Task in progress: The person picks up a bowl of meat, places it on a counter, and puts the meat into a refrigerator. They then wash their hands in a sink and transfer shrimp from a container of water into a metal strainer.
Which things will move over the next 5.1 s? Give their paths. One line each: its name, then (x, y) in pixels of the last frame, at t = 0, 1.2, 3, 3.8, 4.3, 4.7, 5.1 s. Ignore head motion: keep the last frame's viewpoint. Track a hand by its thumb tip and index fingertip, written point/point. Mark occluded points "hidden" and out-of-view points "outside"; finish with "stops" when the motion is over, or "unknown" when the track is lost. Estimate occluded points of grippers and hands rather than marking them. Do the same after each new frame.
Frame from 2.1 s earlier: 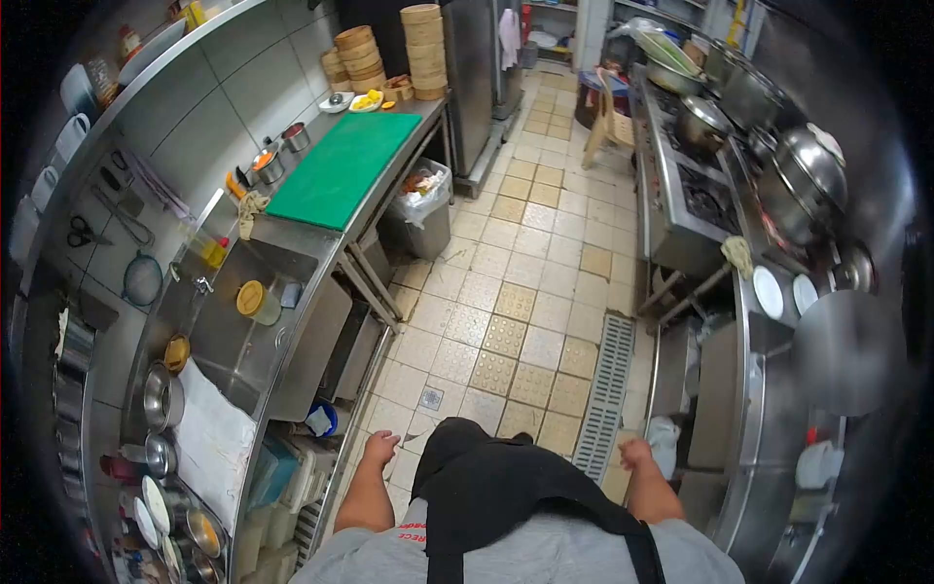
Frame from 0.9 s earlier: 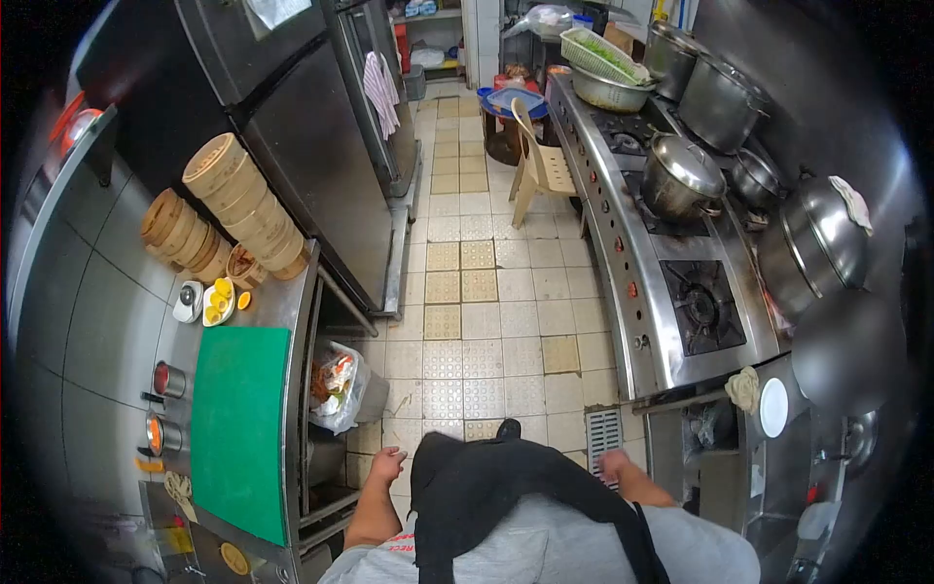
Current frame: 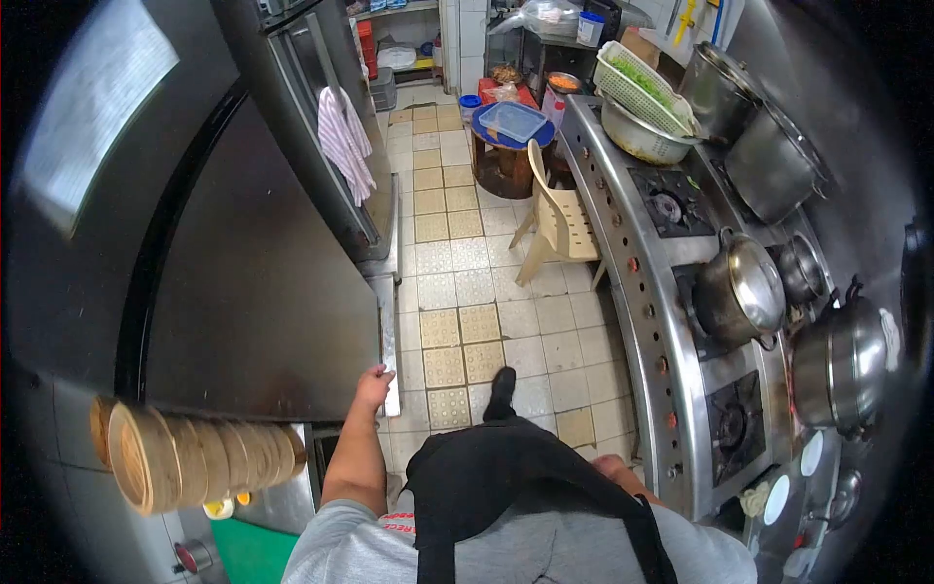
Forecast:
round steel colander bowl: (505, 74) (505, 74) (505, 74) (501, 88) (499, 98) (480, 85) (471, 76)
left hand: (393, 376)/(387, 372) (376, 173)/(368, 169) outside outside outside outside (480, 28)/(481, 30)
right hand: (587, 463)/(586, 467) (517, 211)/(518, 217) (501, 74)/(512, 78) (497, 82)/(498, 90) (498, 100)/(498, 103) (473, 86)/(476, 89) (448, 75)/(449, 76)

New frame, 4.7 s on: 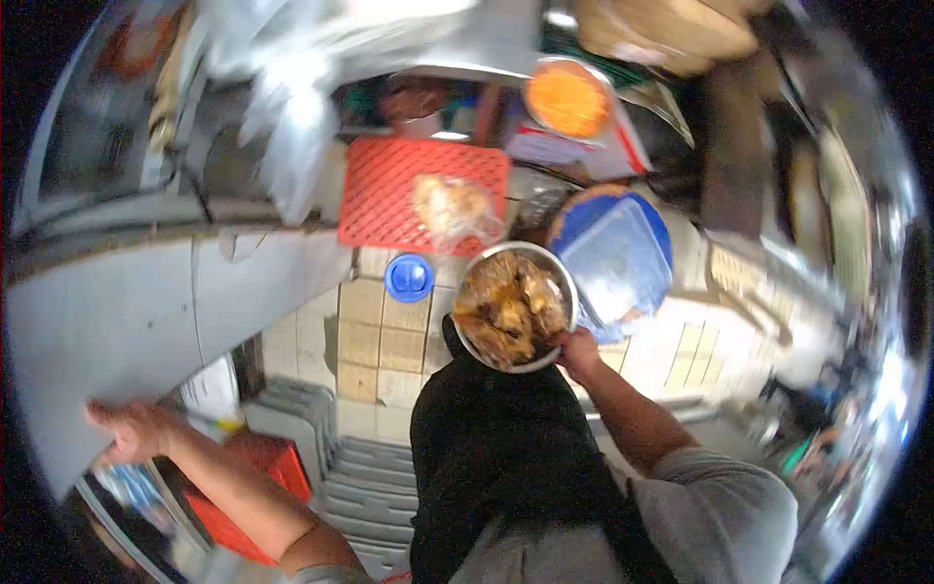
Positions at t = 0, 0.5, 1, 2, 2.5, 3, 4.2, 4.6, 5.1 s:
round steel colander bowl: (515, 307) (694, 399) (762, 411) (804, 421) (820, 377) (811, 427) (790, 465) (782, 471) (782, 471)
dark steel refrigerator door: hidden (745, 475) (745, 475) (745, 475) (745, 475) (750, 499) (803, 466) (806, 471) (800, 491)
left hand: (87, 409)/(76, 429) (304, 277)/(295, 264) (760, 407)/(760, 381) (806, 408)/(801, 408) (819, 369)/(814, 368) (816, 414)/(810, 417) (797, 456)/(792, 457) (791, 456)/(786, 453) (789, 460)/(784, 460)
right hand: (557, 339)/(553, 329) (681, 440)/(682, 437) (747, 441)/(746, 437) (800, 458)/(797, 460) (820, 497)/(817, 503) (819, 502)/(816, 503) (856, 421)/(846, 428) (848, 419)/(837, 424) (757, 389)/(756, 387)

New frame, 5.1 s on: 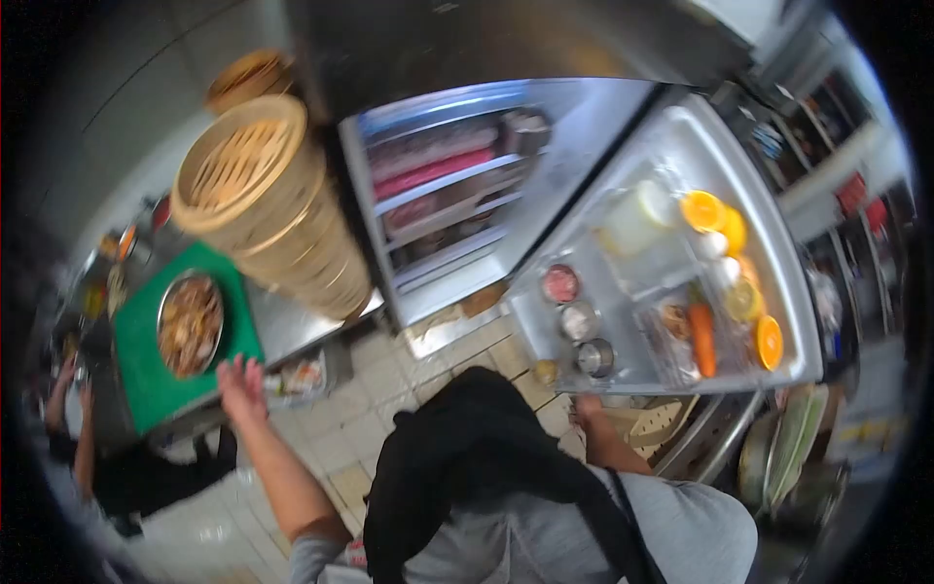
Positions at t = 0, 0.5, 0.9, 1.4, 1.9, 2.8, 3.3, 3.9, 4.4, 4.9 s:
round steel colander bowl: (191, 324) (191, 324) (191, 324) (191, 324) (191, 324) (191, 324) (191, 324) (193, 324) (204, 327) (223, 344)
clear rectangular plastic tub: (430, 209) (433, 208) (438, 222) (435, 225) (435, 225) (435, 225) (435, 225) (437, 237) stops
pink wrapped meat packet: hidden (421, 212) (421, 212) (426, 227) (424, 232) (403, 221) hidden hidden hidden hidden
left hand: (225, 365)/(227, 359) (352, 431)/(344, 429) (444, 508)/(443, 508) (392, 464)/(383, 465) (443, 490)/(437, 493) (441, 493)/(437, 497) (297, 426)/(285, 424) (214, 355)/(214, 350) (217, 365)/(220, 361) (244, 390)/(241, 377)
right hand: (573, 393)/(570, 396) (444, 222)/(435, 211) (447, 245)/(445, 240) (431, 237)/(423, 221) (426, 236)/(425, 224) (402, 209)/(399, 201) (437, 242)/(434, 223) (448, 266)/(441, 256) (449, 265)/(442, 253) (352, 349)/(337, 335)

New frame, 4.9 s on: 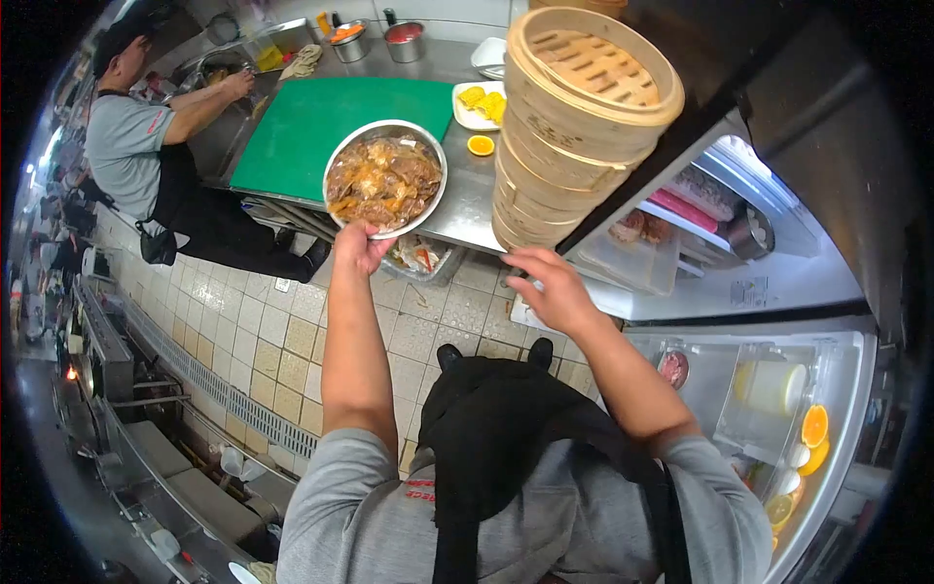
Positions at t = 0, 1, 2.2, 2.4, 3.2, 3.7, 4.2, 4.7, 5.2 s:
round steel colander bowl: (385, 178) (495, 319) (518, 321) (521, 321) (502, 327) (499, 325) (493, 323) (490, 320) (484, 325)
bagged brown marinated meat: hidden (511, 292) (653, 256) (632, 254) hidden hidden hidden hidden hidden
bagged brown marinated meat: hidden hidden (543, 300) (546, 300) (525, 303) (521, 302) (514, 298) (512, 298) (505, 302)
left hand: (373, 229)/(377, 216) (474, 369)/(473, 352) (486, 360)/(482, 340) (490, 361)/(486, 341) (475, 370)/(471, 350) (473, 370)/(469, 351) (470, 369)/(464, 350) (468, 367)/(462, 347) (462, 372)/(457, 355)
right hand: (515, 284)/(513, 261) (615, 244)/(613, 236) (668, 251)/(665, 249) (631, 238)/(634, 240) (611, 232)/(628, 210) (621, 237)/(615, 234) (611, 236)/(617, 224) (620, 246)/(617, 245) (602, 227)/(616, 226)

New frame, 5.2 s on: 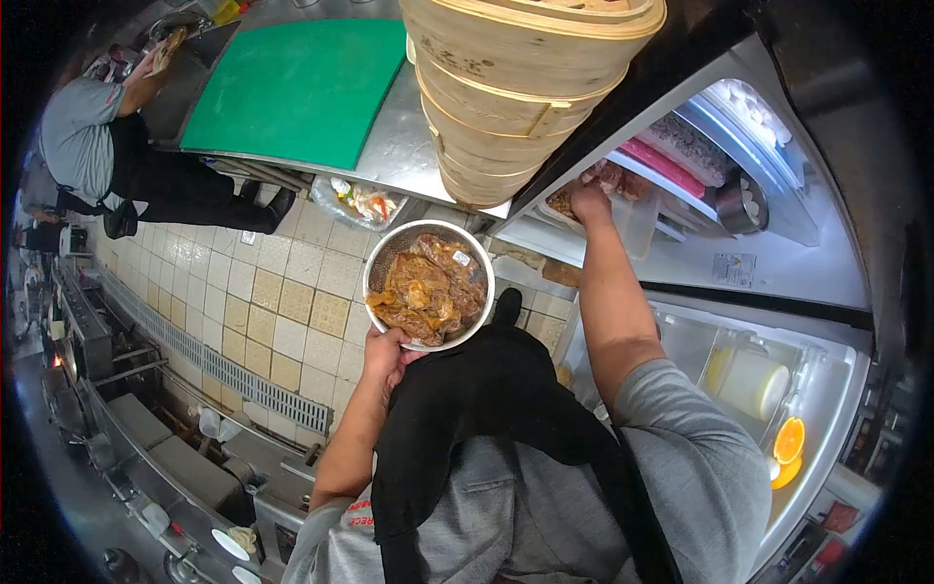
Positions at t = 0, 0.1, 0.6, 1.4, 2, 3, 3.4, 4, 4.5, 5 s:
round steel colander bowl: (429, 285) (428, 284) (421, 279) (438, 276) (451, 276) (450, 276) (451, 277) (456, 281) (474, 279) (467, 279)
bagged brown marinated meat: (452, 260) (450, 258) (445, 252) (463, 252) (550, 248) (590, 210) (590, 210) (590, 210) (590, 210) hidden
bagged brown marinated meat: hidden hidden hidden hidden (483, 262) (471, 260) (518, 249) (613, 220) (616, 221) hidden
bagged brown marinated meat: hidden hidden hidden hidden (425, 310) (428, 314) (428, 313) (434, 317) (437, 305) (623, 230)
bagged brown marinated meat: hidden hidden hidden hidden hidden hidden (432, 267) (435, 273) (451, 262) (443, 275)
left hand: (405, 336)/(402, 315) (404, 337)/(399, 311) (399, 329)/(395, 307) (411, 325)/(410, 303) (419, 326)/(421, 306) (422, 327)/(420, 302) (419, 326)/(416, 302) (427, 333)/(426, 314) (438, 326)/(440, 303) (432, 325)/(431, 302)
right hand: (572, 179)/(590, 178) (571, 173)/(585, 175) (556, 193)/(555, 186) (498, 249)/(492, 238) (577, 241)/(575, 233) (488, 265)/(487, 242) (519, 260)/(531, 227) (612, 226)/(613, 221) (455, 322)/(446, 292) (636, 229)/(638, 207)

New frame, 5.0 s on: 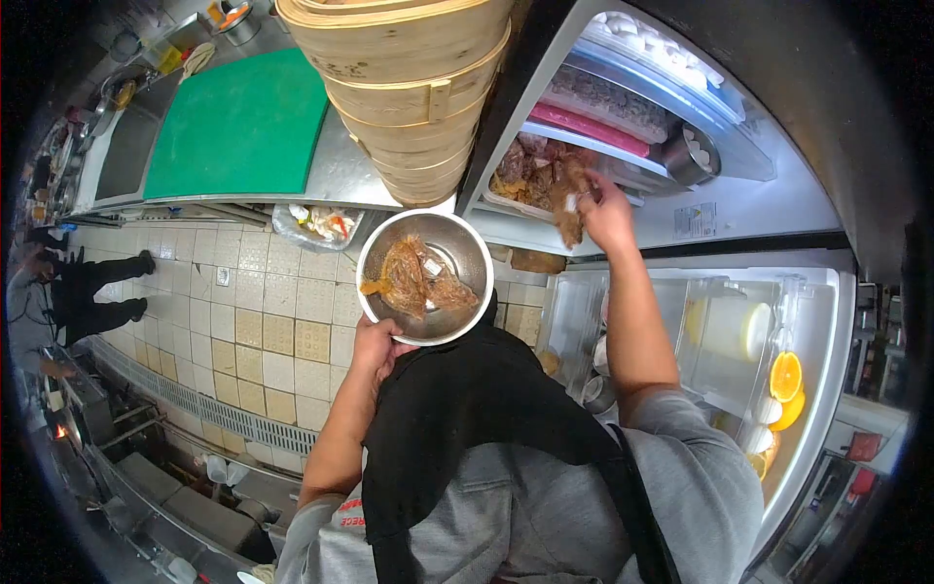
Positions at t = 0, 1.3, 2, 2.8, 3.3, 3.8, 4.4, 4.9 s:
round steel colander bowl: (425, 277) (435, 279) (454, 271) (329, 305) (371, 342) (386, 339) (399, 337) (376, 344)
bagged brown marinated meat: (401, 277) (410, 269) (529, 189) (519, 185) hidden hidden hidden hidden
bagged brown marinated meat: (451, 292) hidden (548, 242) (430, 266) (452, 259) (465, 268) (473, 294) (555, 197)
left hand: (398, 328)/(396, 306) (404, 325)/(401, 298) (417, 319)/(417, 295) (314, 347)/(317, 336) (365, 377)/(363, 367) (383, 371)/(379, 361) (387, 367)/(384, 356) (364, 383)/(357, 364)
right hand: (582, 197)/(581, 176) (427, 290)/(419, 250) (551, 190)/(542, 179) (527, 201)/(531, 192) (463, 274)/(466, 258) (479, 268)/(483, 263) (502, 290)/(497, 288) (573, 185)/(575, 178)

